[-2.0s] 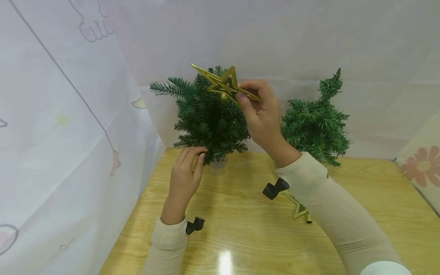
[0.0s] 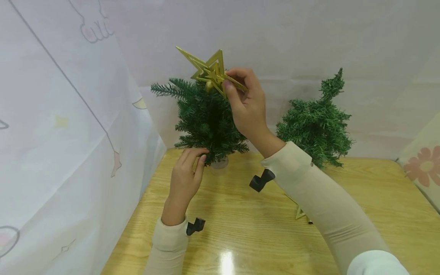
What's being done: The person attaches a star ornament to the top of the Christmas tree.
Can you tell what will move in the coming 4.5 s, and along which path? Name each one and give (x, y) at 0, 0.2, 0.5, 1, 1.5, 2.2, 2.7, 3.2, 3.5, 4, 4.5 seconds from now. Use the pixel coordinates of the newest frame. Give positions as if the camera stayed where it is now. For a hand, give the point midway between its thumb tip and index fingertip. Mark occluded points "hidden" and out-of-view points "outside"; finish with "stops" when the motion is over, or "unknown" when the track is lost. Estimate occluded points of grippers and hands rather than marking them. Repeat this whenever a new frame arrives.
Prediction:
right hand: (220, 79) (218, 77) (215, 79) (213, 80) (211, 77) (209, 74) (211, 69) stops

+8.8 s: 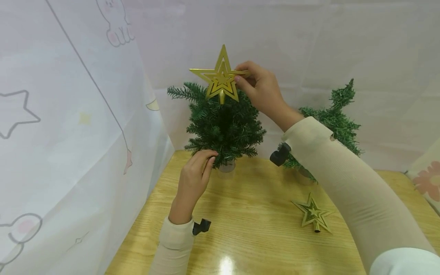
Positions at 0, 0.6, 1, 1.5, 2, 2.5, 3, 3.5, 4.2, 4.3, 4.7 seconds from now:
left hand: (210, 157) (209, 157) (210, 157) (211, 156) (211, 156) (212, 155) (211, 154) (222, 158) (262, 166) (264, 165) (266, 165)
right hand: (228, 76) (228, 75) (229, 75) (229, 75) (230, 76) (239, 76) (261, 80) (281, 91) (299, 135) (299, 139) (312, 150)

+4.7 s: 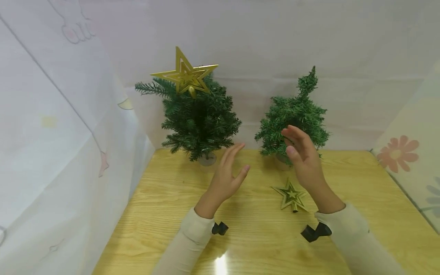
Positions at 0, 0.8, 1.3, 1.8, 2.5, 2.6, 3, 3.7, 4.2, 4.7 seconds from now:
left hand: (242, 155) (250, 151) (256, 151) (259, 149) (272, 149) (274, 150) (277, 150) (269, 149) stops
right hand: (282, 137) (312, 143) (318, 147) (319, 149) (300, 166) (296, 167) (291, 172) (288, 179) (287, 183) (288, 191)

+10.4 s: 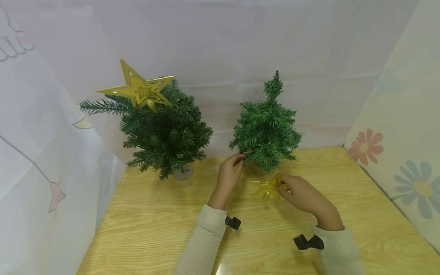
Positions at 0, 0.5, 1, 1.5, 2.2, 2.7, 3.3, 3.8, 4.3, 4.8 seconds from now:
small gold star tree topper: (269, 186) (272, 182) (274, 177) (275, 173) (278, 169) (280, 166) (282, 164) (279, 159) (279, 151) (276, 140)
right hand: (269, 189) (272, 184) (274, 180) (275, 176) (280, 173) (282, 171) (284, 168) (282, 163) (282, 154) (281, 141)

